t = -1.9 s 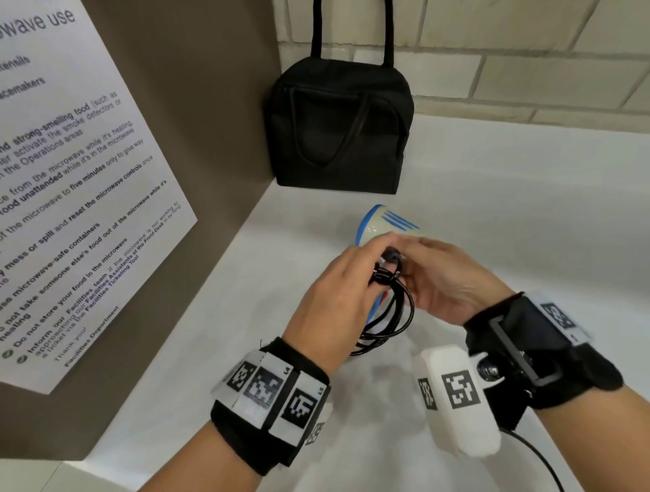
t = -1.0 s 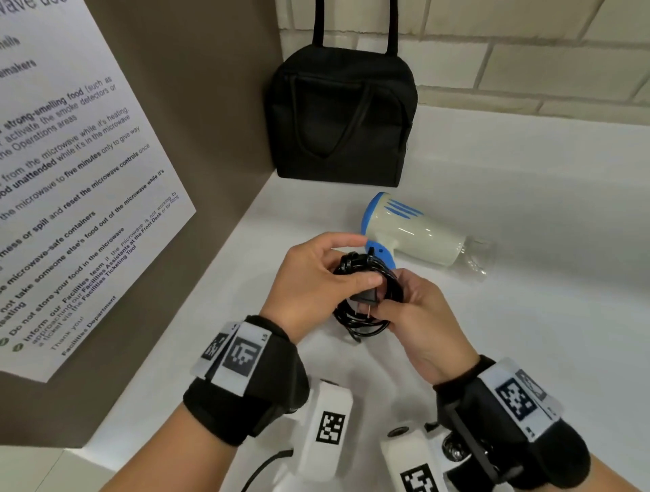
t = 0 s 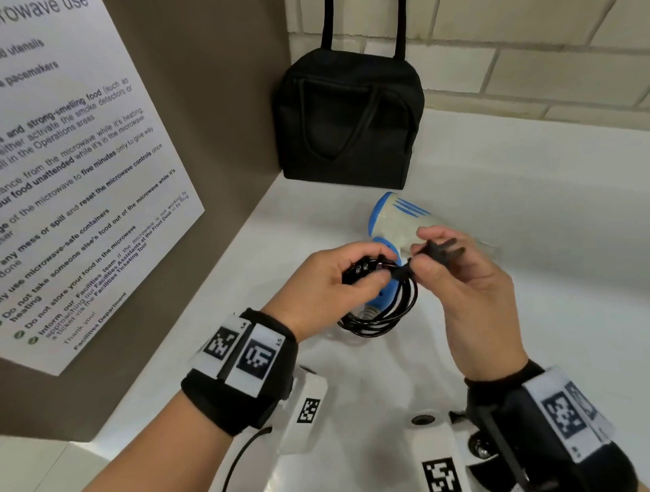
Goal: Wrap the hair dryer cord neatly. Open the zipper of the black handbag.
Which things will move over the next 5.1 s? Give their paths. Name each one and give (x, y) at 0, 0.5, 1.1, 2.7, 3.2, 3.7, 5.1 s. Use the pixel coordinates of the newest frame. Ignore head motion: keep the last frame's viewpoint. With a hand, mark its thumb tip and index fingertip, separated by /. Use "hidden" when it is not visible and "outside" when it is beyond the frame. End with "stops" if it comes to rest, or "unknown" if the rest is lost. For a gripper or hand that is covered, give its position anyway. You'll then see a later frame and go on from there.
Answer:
coiled black power cord with plug: (379, 296) (387, 284) (382, 289) (534, 337) (511, 385) stops
black zippered handbag: (350, 122) (350, 122) (350, 122) (350, 122) (354, 117) (353, 172) (350, 214)
left hand: (387, 272)/(405, 257) (377, 285)/(373, 257) (374, 255)/(386, 270) (329, 98)/(341, 59) (345, 92)/(349, 83) (357, 148)/(367, 142) (418, 222)/(444, 211)
right hand: (407, 268)/(414, 241) (427, 232)/(421, 236) (379, 257)/(392, 249) (520, 341)/(522, 330) unknown

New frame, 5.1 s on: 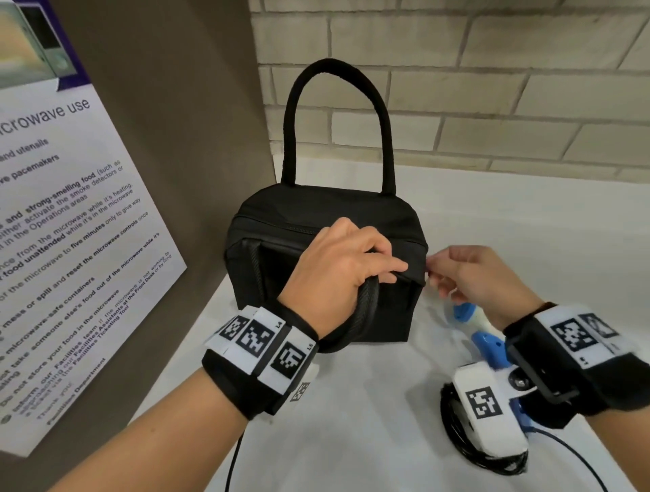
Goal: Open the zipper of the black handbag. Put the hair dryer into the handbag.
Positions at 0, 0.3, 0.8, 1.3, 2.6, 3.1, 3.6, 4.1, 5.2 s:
coiled black power cord with plug: (472, 441) (472, 441) (472, 441) (472, 441) (472, 441) (472, 441) (472, 441) (472, 441) (446, 405)
black zippered handbag: (325, 266) (335, 257) (338, 260) (338, 264) (341, 265) (336, 266) (339, 262) (331, 262) (331, 262)
left hand: (385, 272)/(406, 261) (407, 270)/(424, 258) (359, 220)/(386, 201) (394, 216)/(389, 221) (239, 246)/(238, 242) (306, 189)/(335, 167) (301, 197)/(316, 160) (433, 416)/(440, 392) (449, 366)/(446, 353)
right hand: (424, 259)/(428, 274) (395, 210)/(406, 226) (389, 207)/(405, 222) (388, 210)/(389, 222) (395, 245)/(393, 245) (348, 275)/(346, 263) (377, 237)/(365, 189) (492, 394)/(495, 373) (459, 336)/(427, 355)

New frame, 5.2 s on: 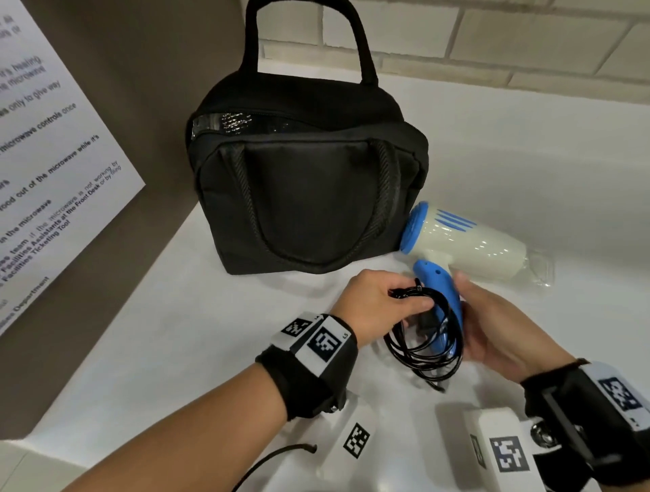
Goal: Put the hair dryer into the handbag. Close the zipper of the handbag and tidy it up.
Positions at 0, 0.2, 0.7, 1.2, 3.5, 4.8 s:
white and blue hair dryer: (462, 246) (451, 252) (450, 257) (449, 248) (185, 58) hidden
coiled black power cord with plug: (425, 335) (436, 337) (443, 351) (458, 354) hidden hidden
black zippered handbag: (308, 174) (308, 174) (308, 174) (308, 174) (291, 192) (298, 191)
left hand: (432, 298)/(431, 285) (448, 298)/(442, 277) (451, 294)/(454, 288) (448, 285)/(449, 250) (230, 123)/(251, 57) (188, 171)/(208, 204)
right hand: (447, 267)/(411, 287) (473, 296)/(408, 283) (455, 326)/(419, 298) (470, 326)/(448, 322) (315, 172)/(302, 165) (362, 151)/(355, 68)

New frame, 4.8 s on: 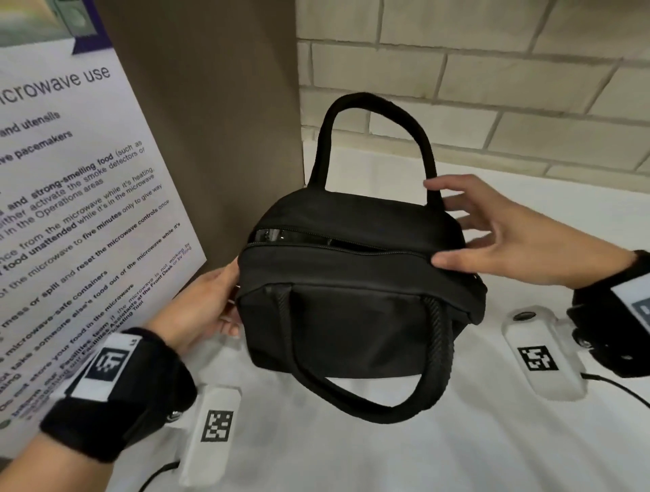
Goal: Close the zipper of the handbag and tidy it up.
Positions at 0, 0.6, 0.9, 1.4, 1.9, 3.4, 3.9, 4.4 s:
black zippered handbag: (357, 286) (358, 286) (359, 286) (360, 287) (359, 287) (334, 285) (334, 283) (359, 279)
left hand: (251, 255)/(264, 286) (252, 291)/(264, 302) (256, 291)/(262, 301) (258, 293)/(265, 301) (248, 281)/(244, 292) (270, 242)/(275, 222) (286, 237)/(274, 229) (358, 239)/(359, 201)
right hand: (428, 261)/(420, 183) (466, 252)/(434, 217) (466, 253)/(435, 218) (465, 254)/(436, 218) (470, 254)/(437, 219) (272, 210)/(282, 222) (304, 204)/(316, 220) (414, 197)/(434, 209)

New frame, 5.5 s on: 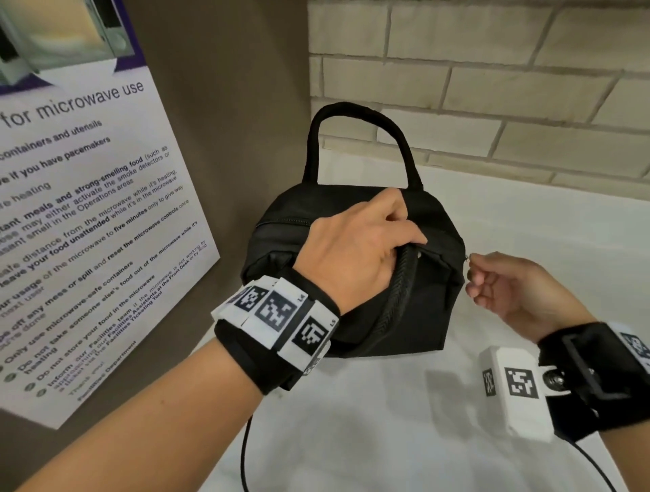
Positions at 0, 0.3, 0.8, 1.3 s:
left hand: (403, 246)/(424, 240) (411, 252)/(439, 248) (274, 286)/(316, 254) (317, 209)/(315, 164)
right hand: (470, 256)/(482, 268) (455, 296)/(450, 299) (374, 286)/(390, 278) (402, 136)/(395, 166)

